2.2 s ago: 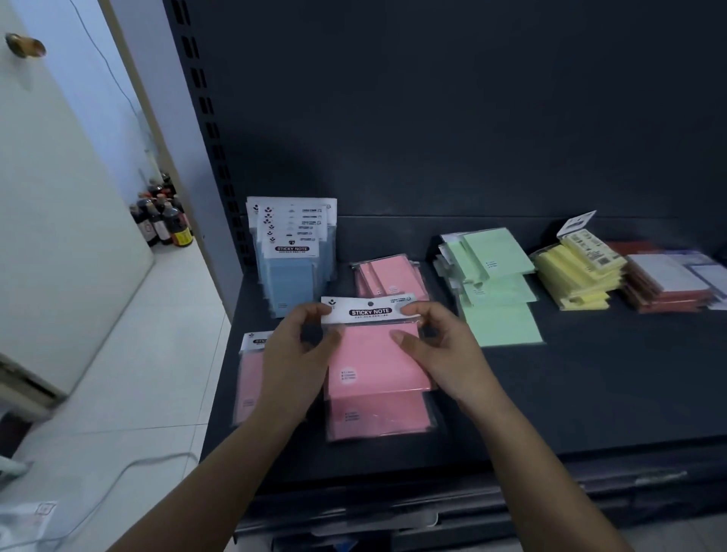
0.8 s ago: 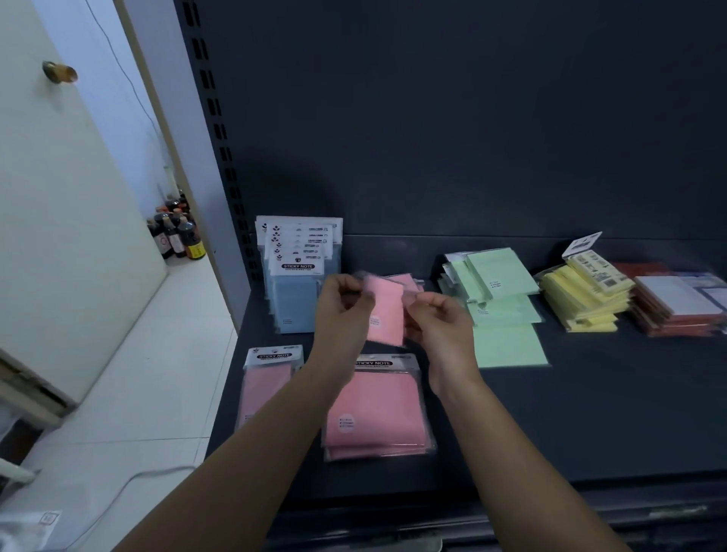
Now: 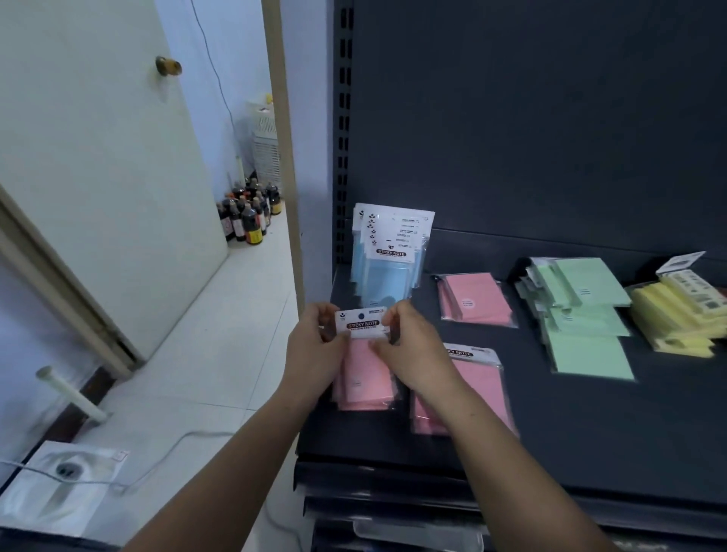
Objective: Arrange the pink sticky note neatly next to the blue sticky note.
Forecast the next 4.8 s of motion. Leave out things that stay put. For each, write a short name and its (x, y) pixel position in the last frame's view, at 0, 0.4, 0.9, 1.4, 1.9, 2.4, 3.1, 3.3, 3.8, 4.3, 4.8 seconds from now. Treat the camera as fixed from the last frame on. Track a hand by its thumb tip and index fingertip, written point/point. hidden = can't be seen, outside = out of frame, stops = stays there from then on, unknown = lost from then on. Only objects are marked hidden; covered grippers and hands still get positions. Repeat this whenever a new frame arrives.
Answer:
medium pink sticky note pack: (477, 296) (477, 296) (486, 286) (571, 367) (592, 418) (592, 418) (592, 418) (592, 418) (592, 418) hidden hidden
medium pink sticky note pack: hidden hidden hidden (497, 294) (497, 294) (511, 294) (598, 378) (608, 404) (632, 409) stops
large pink sticky note pack: hidden hidden hidden (546, 292) (546, 292) (546, 292) (546, 292) (546, 292) (546, 292) (516, 280) (535, 308)
left hand: (343, 324)/(340, 307) (391, 289)/(389, 270) (468, 295)/(464, 283) (525, 346)/(531, 332) (497, 327)/(481, 297) (479, 284)/(473, 275) (538, 359)/(546, 340) (550, 380)/(557, 364) (493, 321)/(483, 292) (465, 294)/(456, 287) (446, 298)/(452, 286)
right hand: (372, 337)/(382, 326) (443, 298)/(445, 290) (501, 297)/(501, 287) (557, 341)/(572, 331) (546, 346)/(544, 327) (506, 294)/(514, 293) (572, 353)/(578, 347) (575, 373)/(582, 369) (569, 334)/(564, 326) (491, 296)/(501, 289) (506, 316)/(523, 304)

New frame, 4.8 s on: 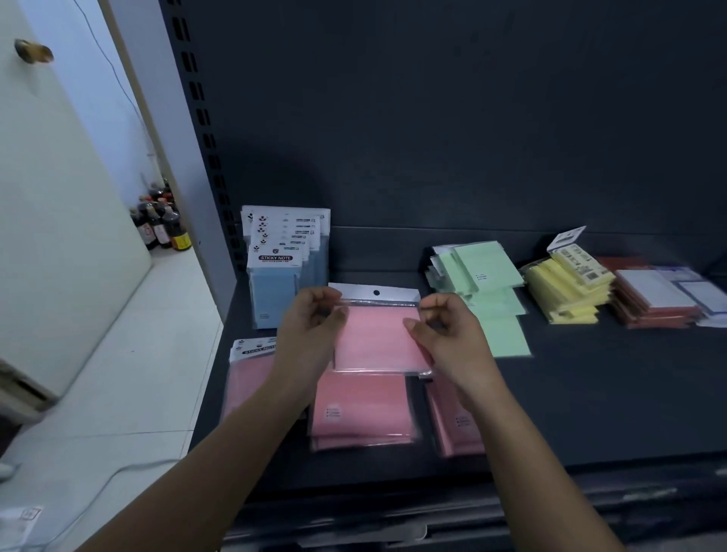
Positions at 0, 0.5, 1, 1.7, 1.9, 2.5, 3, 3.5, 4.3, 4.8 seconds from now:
large pink sticky note pack: (363, 401) (363, 401) (363, 401) (358, 442) (362, 431) (369, 359) (375, 303) hidden hidden hidden
large pink sticky note pack: (363, 442) (363, 442) (363, 442) (359, 447) (363, 435) (367, 303) (376, 291) (381, 233) (377, 218) (373, 218)
large pink sticky note pack: (376, 332) (347, 382) (353, 400) (350, 406) (359, 388) (364, 371) (372, 350) (378, 275) (375, 256) (377, 264)
left hand: (342, 307)/(344, 295) (371, 301)/(386, 303) (339, 346)/(337, 326) (340, 372)/(326, 348) (342, 361)/(326, 335) (356, 353)/(355, 321) (365, 348)/(347, 305) (363, 292)/(340, 248) (360, 279)/(338, 251) (408, 349)/(403, 355)
right hand: (404, 319)/(416, 305) (375, 324)/(366, 324) (384, 346)/(402, 331) (391, 369)/(397, 345) (387, 376)/(405, 347) (383, 363)/(411, 325) (389, 350)/(412, 306) (396, 279)/(413, 248) (386, 274)/(418, 256) (464, 330)/(463, 336)

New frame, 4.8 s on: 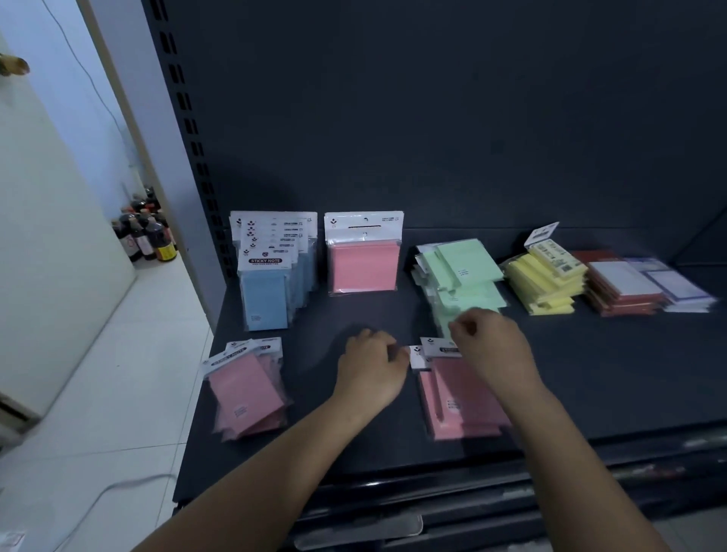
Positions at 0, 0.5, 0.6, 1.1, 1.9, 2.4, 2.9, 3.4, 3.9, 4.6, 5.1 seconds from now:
small pink sticky note pack: (264, 419) (264, 419) (264, 419) (264, 419) (264, 419) (281, 414) (298, 410) hidden hidden hidden hidden
small pink sticky note pack: (244, 389) (244, 389) (244, 389) (244, 389) (244, 389) (244, 389) (256, 388) (254, 386) (320, 344) (374, 304) (372, 289)
medium pink sticky note pack: (429, 404) (456, 435) hidden hidden hidden hidden hidden hidden hidden hidden hidden
medium pink sticky note pack: (463, 389) (452, 389) (446, 380) (384, 312) (370, 274) (370, 260) stops
left hand: (402, 343)/(397, 349) (445, 393)/(418, 383) (435, 386)/(420, 372) (368, 338)/(364, 300) (354, 293)/(345, 274) (352, 282)/(358, 273) (223, 361)/(210, 392) (236, 371)/(230, 367) (312, 358)/(306, 318) (368, 327)/(361, 284) (365, 313)/(353, 279)
right hand: (454, 323)/(454, 329) (464, 366)/(482, 384) (458, 358)/(471, 376) (404, 331)/(406, 301) (389, 292)/(392, 275) (372, 326)/(367, 316) (278, 361)/(278, 375) (262, 375)/(253, 359) (325, 358)/(325, 314) (384, 326)/(388, 293) (386, 303)/(390, 275)

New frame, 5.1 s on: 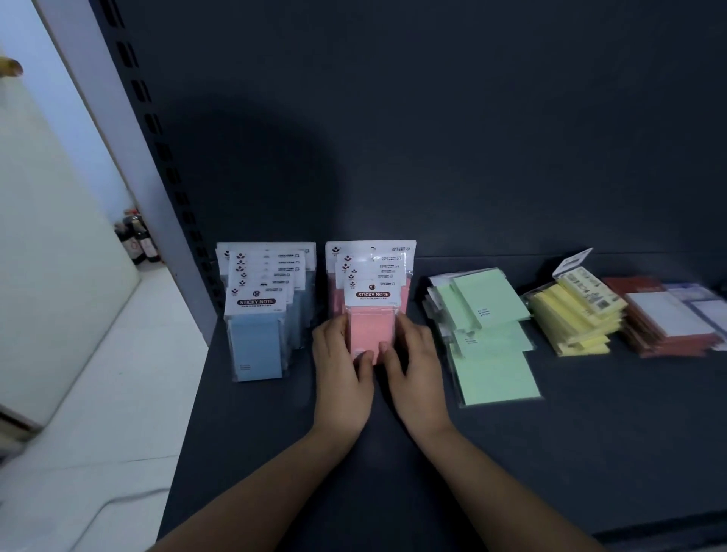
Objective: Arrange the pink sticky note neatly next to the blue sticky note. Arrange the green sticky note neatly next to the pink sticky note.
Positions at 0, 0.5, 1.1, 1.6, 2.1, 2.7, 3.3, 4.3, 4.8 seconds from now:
medium green sticky note pack: (490, 298) (490, 298) (490, 298) (493, 306) (486, 364) (375, 430) (365, 430) stops
large green sticky note pack: hidden hidden (474, 305) (474, 305) (474, 305) (474, 305) (496, 310) (539, 465) (551, 479)
left hand: (363, 353)/(349, 313) (362, 349)/(346, 307) (433, 363)/(437, 349) (498, 346)/(477, 309) (470, 347)/(471, 342) (365, 421)/(331, 376) (469, 323)/(467, 305) (480, 418)/(472, 391) (483, 396)/(465, 347)
right hand: (386, 341)/(391, 308) (385, 339)/(391, 307) (464, 362)/(453, 341) (527, 334)/(522, 311) (503, 368)/(508, 323) (382, 440)/(387, 382) (511, 323)/(507, 303) (515, 423)/(515, 396) (520, 383)/(518, 350)

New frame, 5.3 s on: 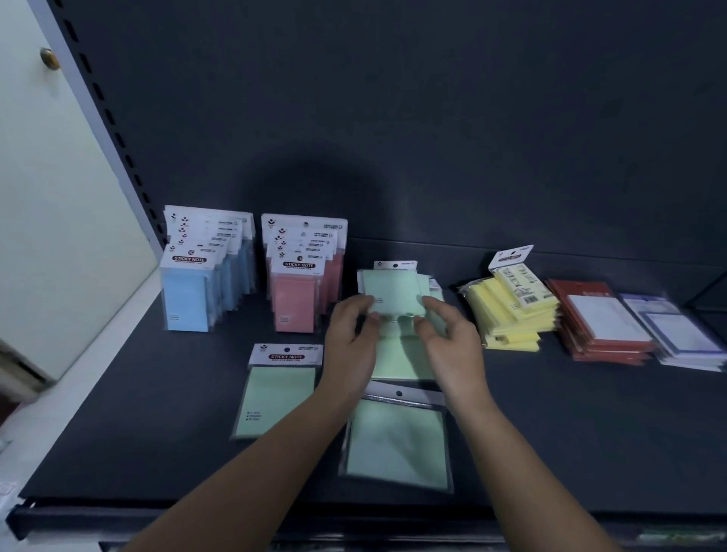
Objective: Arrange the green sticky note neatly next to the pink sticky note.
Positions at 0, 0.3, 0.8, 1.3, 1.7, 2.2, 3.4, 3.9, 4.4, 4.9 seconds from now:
medium green sticky note pack: (394, 293) (383, 332) (302, 374) (277, 391) (266, 387) stops
small green sticky note pack: hidden (412, 293) (412, 293) (412, 293) (399, 297) (425, 323) (530, 440) stops
large green sticky note pack: hidden (409, 316) (409, 316) (409, 316) (409, 316) (409, 316) (409, 316) (414, 336) (398, 433) (392, 459)
left hand: (375, 313)/(383, 296) (360, 326)/(347, 322) (282, 359)/(287, 327) (248, 377)/(253, 347) (376, 327)/(371, 288) (412, 320)/(404, 319) (415, 346)/(403, 308) (381, 319)/(375, 324) (373, 373)/(367, 348) (367, 398)/(360, 363)
right hand: (415, 316)/(416, 295) (406, 329)/(412, 319) (317, 378)/(323, 336) (282, 384)/(297, 349) (407, 323)/(418, 296) (440, 325)/(445, 323) (461, 350)/(466, 322) (448, 326)/(454, 322) (423, 403)/(438, 384) (422, 412)/(436, 390)

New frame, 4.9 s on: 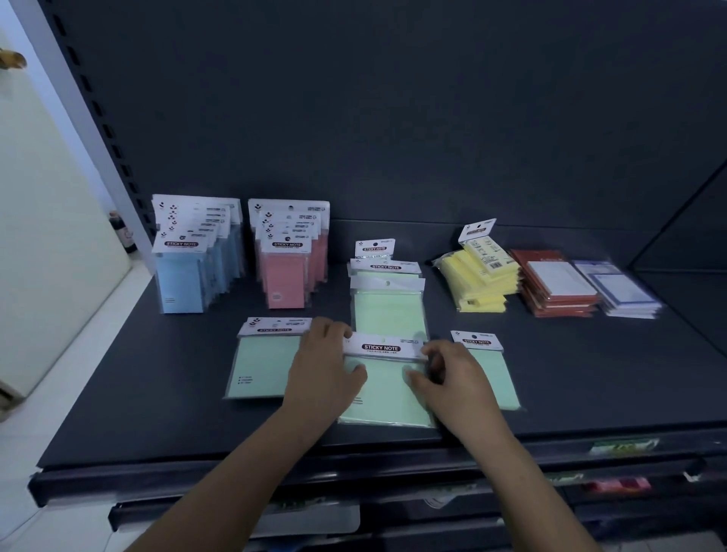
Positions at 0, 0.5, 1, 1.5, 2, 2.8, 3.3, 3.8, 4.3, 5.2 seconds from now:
large green sticky note pack: (387, 306) (389, 281) (408, 284) (391, 356) (383, 380) (382, 389) (382, 389) hidden hidden hidden
large green sticky note pack: (385, 269) (385, 269) (385, 269) (385, 269) (385, 269) (392, 287) (391, 323) (384, 373) (384, 388) (384, 388)
small green sticky note pack: (375, 249) (375, 249) (375, 249) (375, 249) (375, 249) (375, 249) (375, 249) (375, 249) (375, 249) (386, 269)
left hand: (358, 357)/(350, 328) (371, 297)/(365, 274) (402, 304)/(407, 288) (361, 323)/(353, 305) (361, 341)/(346, 315) (359, 283)/(351, 285) (358, 306)/(360, 288) (354, 347)/(353, 333) (380, 307)/(372, 287) (383, 278)/(380, 274)
right hand: (408, 365)/(419, 346) (417, 308)/(424, 297) (439, 267)/(406, 264) (413, 334)/(416, 325) (395, 356)/(425, 317) (419, 291)/(424, 287) (420, 314)/(430, 298) (415, 350)/(425, 326) (400, 309)/(398, 294) (392, 266)/(392, 281)

